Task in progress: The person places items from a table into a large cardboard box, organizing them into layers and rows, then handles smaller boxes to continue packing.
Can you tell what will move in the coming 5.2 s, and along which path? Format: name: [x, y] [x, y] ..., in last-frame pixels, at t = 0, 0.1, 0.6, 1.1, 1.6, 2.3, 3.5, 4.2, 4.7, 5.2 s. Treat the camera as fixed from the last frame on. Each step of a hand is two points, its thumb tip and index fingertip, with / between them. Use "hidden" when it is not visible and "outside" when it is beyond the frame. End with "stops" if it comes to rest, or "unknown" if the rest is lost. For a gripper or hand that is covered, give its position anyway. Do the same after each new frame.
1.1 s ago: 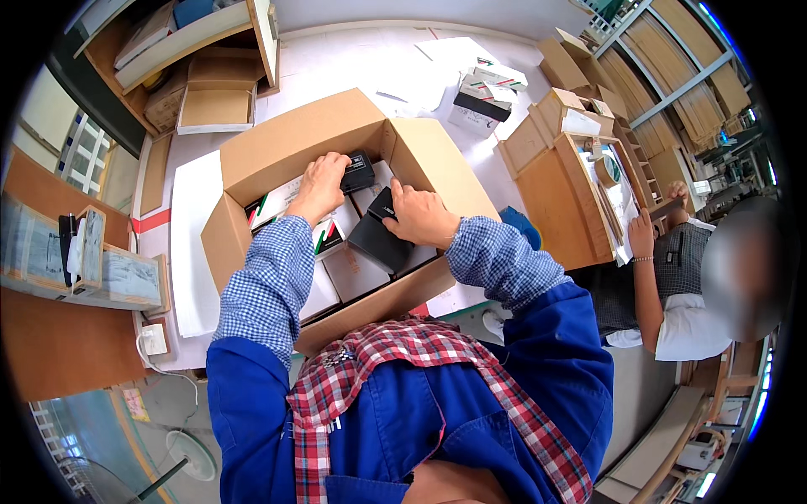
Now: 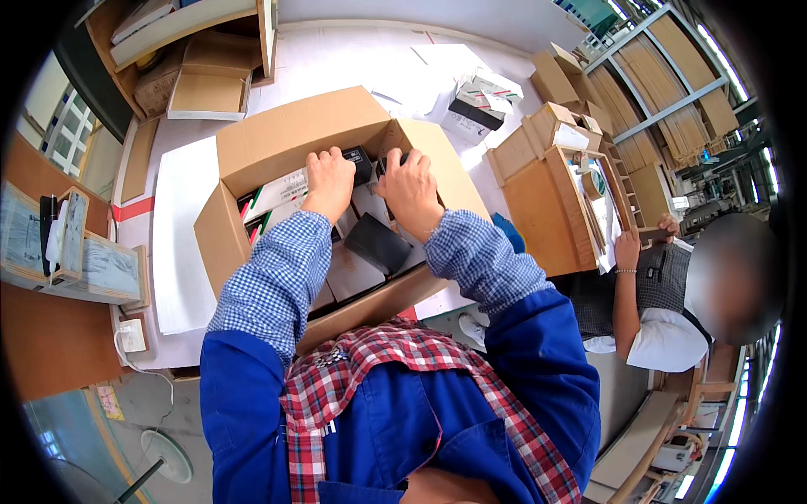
plain black box: [378, 243] [378, 243] [378, 243] [378, 243] [378, 243] [378, 243] [345, 195] [346, 192] [343, 203] [356, 195]
left hand: [336, 175]/[335, 175] [337, 177]/[335, 178] [335, 181]/[335, 179] [335, 178]/[335, 178] [329, 180]/[330, 181] [339, 184]/[343, 180] [300, 169]/[311, 167] [311, 182]/[313, 169] [313, 179]/[313, 168] [356, 231]/[346, 172]
right hand: [391, 171]/[400, 156] [386, 163]/[396, 150] [381, 211]/[397, 157] [408, 194]/[385, 158] [393, 176]/[372, 146] [392, 186]/[378, 154] [374, 204]/[347, 178] [371, 189]/[345, 175] [361, 206]/[343, 184] [409, 221]/[407, 213]

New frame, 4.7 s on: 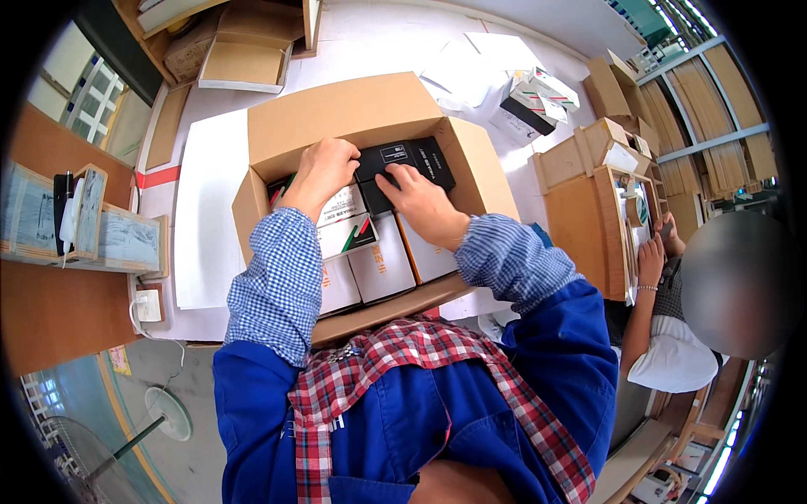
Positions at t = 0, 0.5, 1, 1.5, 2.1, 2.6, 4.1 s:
large white sheet: [207, 208] [207, 208] [207, 208] [207, 208] [207, 208] [207, 208] [202, 178]
left hand: [353, 165]/[353, 153] [392, 225]/[389, 162] [392, 208]/[398, 157] [415, 202]/[402, 152] [435, 195]/[420, 153] [183, 259]/[159, 261] [191, 265]/[193, 263]
right hand: [401, 201]/[384, 176] [449, 223]/[448, 214] [426, 219]/[422, 194] [462, 233]/[456, 192] [487, 230]/[474, 200] [525, 213]/[509, 205] [494, 266]/[503, 264]

